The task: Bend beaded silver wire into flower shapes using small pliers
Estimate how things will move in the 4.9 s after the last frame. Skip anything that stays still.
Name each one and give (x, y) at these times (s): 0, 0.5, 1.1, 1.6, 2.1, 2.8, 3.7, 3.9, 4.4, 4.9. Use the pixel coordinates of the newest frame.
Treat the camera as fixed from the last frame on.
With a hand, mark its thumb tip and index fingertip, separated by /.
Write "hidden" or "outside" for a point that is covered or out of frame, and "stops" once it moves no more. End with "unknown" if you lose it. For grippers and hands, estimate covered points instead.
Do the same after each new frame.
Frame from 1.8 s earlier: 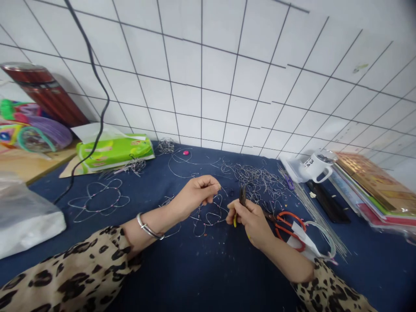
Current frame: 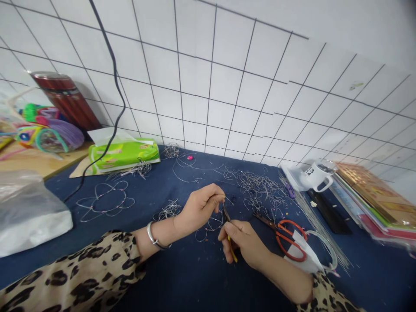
right hand: (226, 224)/(221, 239) (228, 224)/(221, 238) (229, 223)/(222, 237) (230, 222)/(223, 236) (227, 224)/(223, 238) (224, 226)/(222, 239) (226, 224)/(224, 240) (227, 223)/(224, 239) (231, 222)/(225, 236) (233, 219)/(227, 232)

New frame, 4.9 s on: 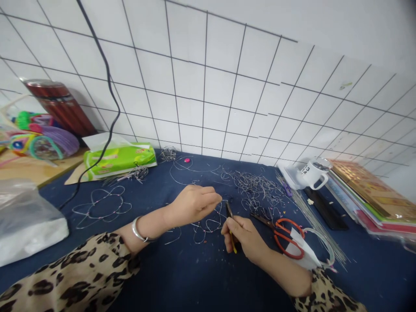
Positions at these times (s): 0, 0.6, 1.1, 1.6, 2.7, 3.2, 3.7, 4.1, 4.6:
small yellow-handled pliers: (231, 225) (232, 225) (231, 224) (230, 226) (231, 225) (229, 227) (233, 219) (236, 205) (226, 197)
right hand: (229, 219)/(224, 232) (230, 218)/(225, 233) (228, 220)/(225, 233) (225, 223)/(224, 236) (226, 222)/(225, 237) (223, 225)/(224, 238) (228, 219)/(228, 230) (228, 209)/(227, 209) (219, 202)/(220, 200)

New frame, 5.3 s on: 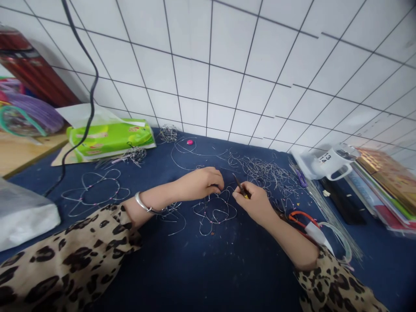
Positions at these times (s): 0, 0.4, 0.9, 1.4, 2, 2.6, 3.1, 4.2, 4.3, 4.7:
small yellow-handled pliers: (243, 190) (243, 190) (243, 192) (240, 195) (237, 198) (235, 200) (235, 198) (239, 200) stops
beaded silver wire flower: (214, 211) (216, 213) (218, 215) (216, 217) stops
left hand: (221, 189)/(223, 192) (220, 198)/(229, 202) (218, 198)/(230, 204) (219, 200)/(224, 205) (216, 200)/(221, 205) (216, 199)/(221, 204) (225, 201)/(229, 200) (225, 195)/(226, 197) stops
right hand: (237, 194)/(238, 195) (238, 194)/(239, 195) (239, 194)/(239, 196) (237, 197)/(237, 197) (234, 199)/(233, 197) (233, 202)/(232, 202) (233, 201)/(232, 200) (246, 201)/(246, 200) (246, 202)/(246, 201) (246, 203)/(246, 204)

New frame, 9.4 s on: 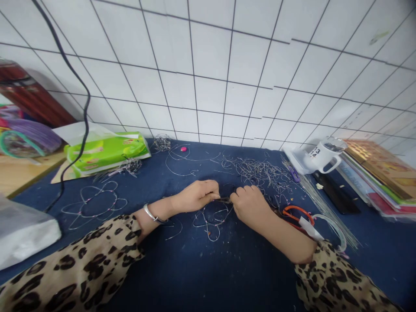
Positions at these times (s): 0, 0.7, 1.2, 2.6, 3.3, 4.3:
small yellow-handled pliers: (229, 200) (231, 200) (230, 200) (235, 193) (230, 185) (214, 222)
beaded silver wire flower: (212, 218) (211, 218) (211, 218) (211, 214) (210, 206) (187, 253)
left hand: (219, 194)/(215, 199) (219, 196)/(216, 200) (219, 196)/(218, 200) (217, 191)/(214, 195) (216, 188)/(220, 185) (187, 229)/(196, 226)
right hand: (236, 200)/(236, 202) (236, 200)/(236, 202) (236, 200)/(236, 201) (234, 198)/(239, 200) (223, 190)/(226, 193) (206, 231)/(208, 231)

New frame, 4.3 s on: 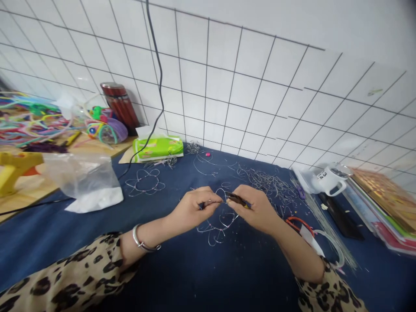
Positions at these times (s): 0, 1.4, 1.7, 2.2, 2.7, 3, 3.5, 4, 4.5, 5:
small yellow-handled pliers: (238, 199) (235, 202) (244, 193) (247, 191) (233, 201) (231, 201) stops
beaded silver wire flower: (218, 217) (214, 217) (216, 216) (212, 211) (212, 213) (212, 212) (212, 211) stops
left hand: (217, 204)/(223, 204) (215, 204)/(217, 208) (215, 204)/(218, 205) (211, 201)/(217, 200) (212, 202)/(216, 203) (211, 200)/(215, 202) (208, 198)/(211, 202) stops
right hand: (233, 203)/(233, 205) (228, 206)/(227, 207) (237, 195)/(235, 196) (248, 192)/(247, 191) (241, 199)/(240, 200) (239, 199)/(238, 200) (238, 202)/(237, 202) (239, 202)/(238, 203) (234, 204)/(235, 207) (235, 202)/(236, 204)

